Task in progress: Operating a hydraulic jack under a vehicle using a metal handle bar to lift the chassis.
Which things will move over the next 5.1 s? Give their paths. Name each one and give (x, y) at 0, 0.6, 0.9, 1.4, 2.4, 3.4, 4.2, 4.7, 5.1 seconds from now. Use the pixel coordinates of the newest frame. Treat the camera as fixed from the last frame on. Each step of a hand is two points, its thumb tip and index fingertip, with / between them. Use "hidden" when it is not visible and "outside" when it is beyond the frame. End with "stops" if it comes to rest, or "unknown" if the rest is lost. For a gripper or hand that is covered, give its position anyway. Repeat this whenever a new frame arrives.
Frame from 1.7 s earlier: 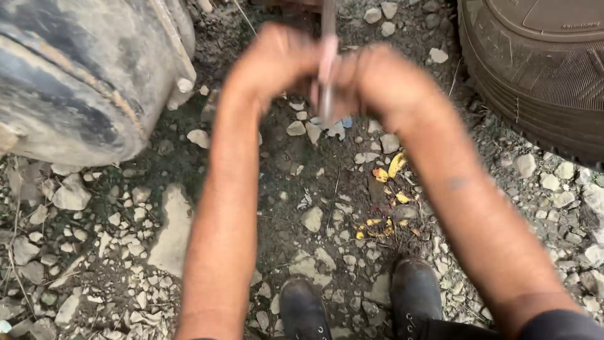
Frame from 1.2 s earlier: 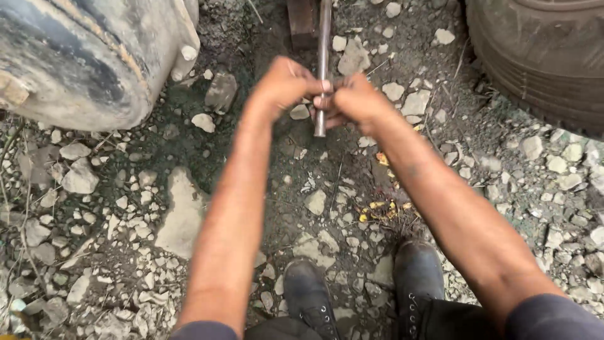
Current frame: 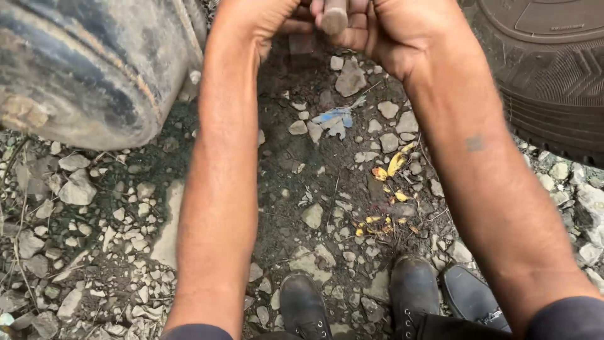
metal jack handle bar: (335, 8) (325, 59) (335, 18) (323, 46) (328, 35) (329, 37) (326, 29) (326, 31) (326, 44)
left hand: outside/(324, 17) (325, 108)/(316, 110) (342, 22)/(323, 47) (333, 96)/(314, 103) (335, 96)/(321, 102) (336, 96)/(321, 102) (334, 95)/(318, 103) (334, 97)/(318, 105) (333, 91)/(315, 86)
right hand: outside/(325, 2) (317, 119)/(319, 118) (329, 39)/(324, 49) (319, 109)/(316, 109) (322, 108)/(319, 109) (323, 109)/(321, 110) (320, 108)/(317, 110) (320, 110)/(318, 111) (323, 101)/(322, 96)

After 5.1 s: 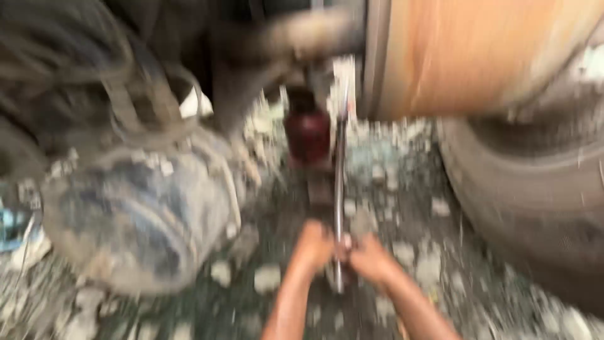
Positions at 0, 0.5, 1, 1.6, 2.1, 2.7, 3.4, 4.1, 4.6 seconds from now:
metal jack handle bar: (340, 196) (338, 192) (338, 193) (336, 181) (338, 189) (334, 189) (336, 192) (339, 194) (331, 197)
left hand: (346, 234)/(331, 228) (346, 240)/(333, 246) (345, 240)/(333, 246) (344, 238)/(333, 246) (342, 241)/(336, 246) (336, 234)/(326, 240) (335, 251)/(325, 255) (336, 254)/(328, 254) (326, 251)/(320, 258)
right hand: (337, 242)/(336, 238) (335, 251)/(332, 254) (334, 252)/(331, 254) (333, 249)/(331, 254) (332, 254)/(335, 256) (328, 246)/(329, 250) (332, 259)/(338, 257) (332, 261)/(341, 268) (325, 260)/(334, 259)

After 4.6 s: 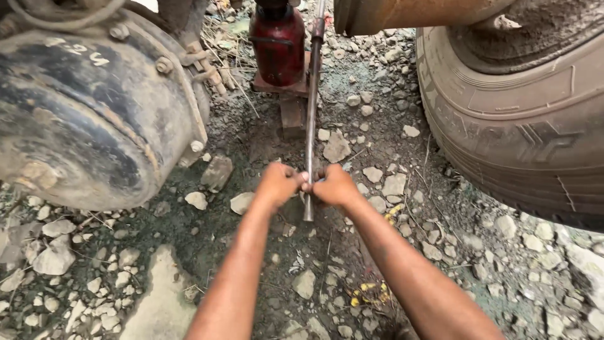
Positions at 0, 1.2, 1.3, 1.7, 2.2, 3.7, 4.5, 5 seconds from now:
left hand: (307, 177)/(301, 184) (307, 177)/(302, 185) (307, 164)/(303, 173) (313, 163)/(304, 169) (312, 184)/(300, 186) (312, 174)/(306, 180) (324, 185)/(317, 186) (321, 185)/(315, 187)
right hand: (307, 185)/(315, 184) (306, 186)/(306, 189) (306, 175)/(301, 180) (308, 175)/(310, 175) (309, 185)/(317, 186) (308, 188)/(308, 188) (315, 189)/(319, 183) (313, 190)/(316, 184)

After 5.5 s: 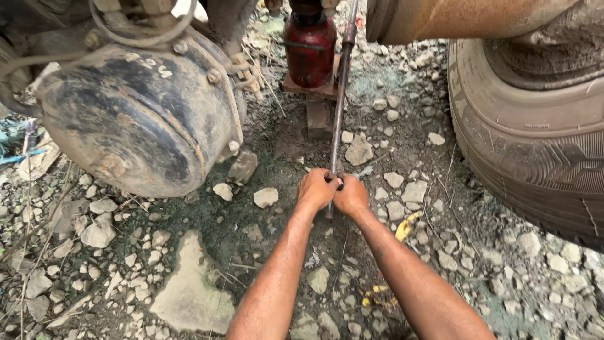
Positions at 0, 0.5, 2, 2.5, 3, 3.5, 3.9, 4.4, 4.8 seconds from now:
metal jack handle bar: (338, 123) (338, 124) (338, 124) (334, 134) (334, 134) (333, 116) (334, 129) (335, 133) (337, 134)
left hand: (340, 182)/(334, 181) (338, 182)/(333, 182) (337, 182)/(333, 181) (318, 169)/(314, 168) (327, 176)/(324, 173) (324, 129)/(324, 143) (331, 168)/(323, 172) (336, 178)/(327, 178) (328, 171)/(320, 172)
right hand: (330, 185)/(334, 177) (330, 187)/(335, 178) (329, 187)/(335, 179) (323, 189)/(335, 183) (326, 188)/(334, 183) (323, 156)/(324, 163) (322, 185)/(329, 180) (326, 188)/(336, 187) (328, 189)/(331, 190)

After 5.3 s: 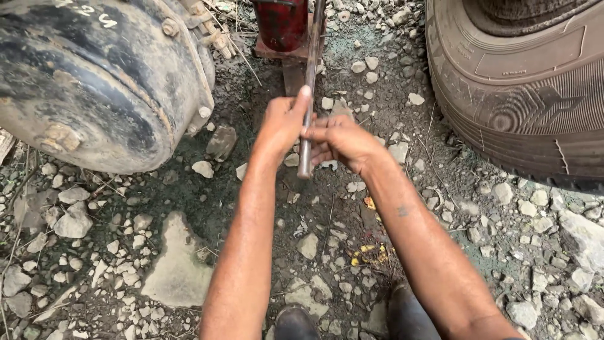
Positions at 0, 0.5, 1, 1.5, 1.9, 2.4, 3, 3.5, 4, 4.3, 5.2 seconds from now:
metal jack handle bar: (311, 80) (313, 94) (311, 102) (314, 90) (310, 98) (313, 90) (310, 88) (308, 86) (309, 86) (323, 40) (326, 3)
left hand: (306, 92)/(312, 120) (329, 148)/(318, 158) (297, 119)/(295, 131) (313, 139)/(309, 128) (305, 152)/(299, 148) (313, 144)/(306, 155) (291, 112)/(299, 132) (299, 116)/(299, 141) (282, 104)/(289, 116) (274, 90)/(290, 104) (273, 88)/(290, 102)
right hand: (303, 131)/(301, 138) (315, 158)/(321, 160) (303, 169)/(306, 171) (309, 148)/(306, 152) (305, 159)/(310, 158) (308, 160)/(316, 161) (301, 150)/(302, 156) (300, 156)/(306, 154) (301, 144)/(301, 151) (324, 60)/(316, 75) (330, 27)/(320, 32)

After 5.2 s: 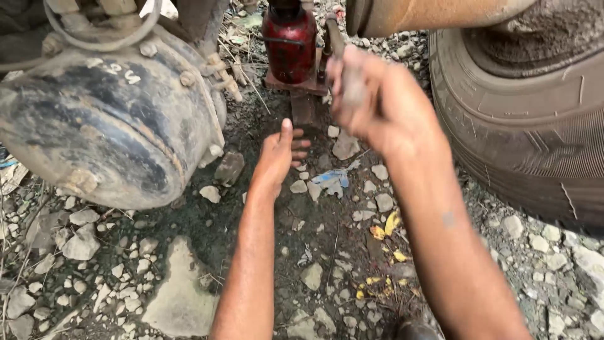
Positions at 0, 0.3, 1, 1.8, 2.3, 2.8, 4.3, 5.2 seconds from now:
metal jack handle bar: (340, 52) (323, 118) (329, 84) (325, 85) (324, 115) (328, 63) (324, 117) (322, 114)
left hand: (285, 121)/(302, 133) (280, 134)/(296, 148) (293, 101)/(317, 117) (321, 99)/(326, 120) (321, 178)/(314, 178) (326, 74)/(325, 102) (319, 174)/(315, 174) (319, 175)/(312, 175)
right hand: (343, 73)/(333, 77) (315, 187)/(323, 183) (326, 107)/(316, 118) (317, 115)/(315, 131) (317, 183)/(322, 184) (330, 79)/(318, 98) (318, 184)/(323, 180) (317, 180)/(325, 181)

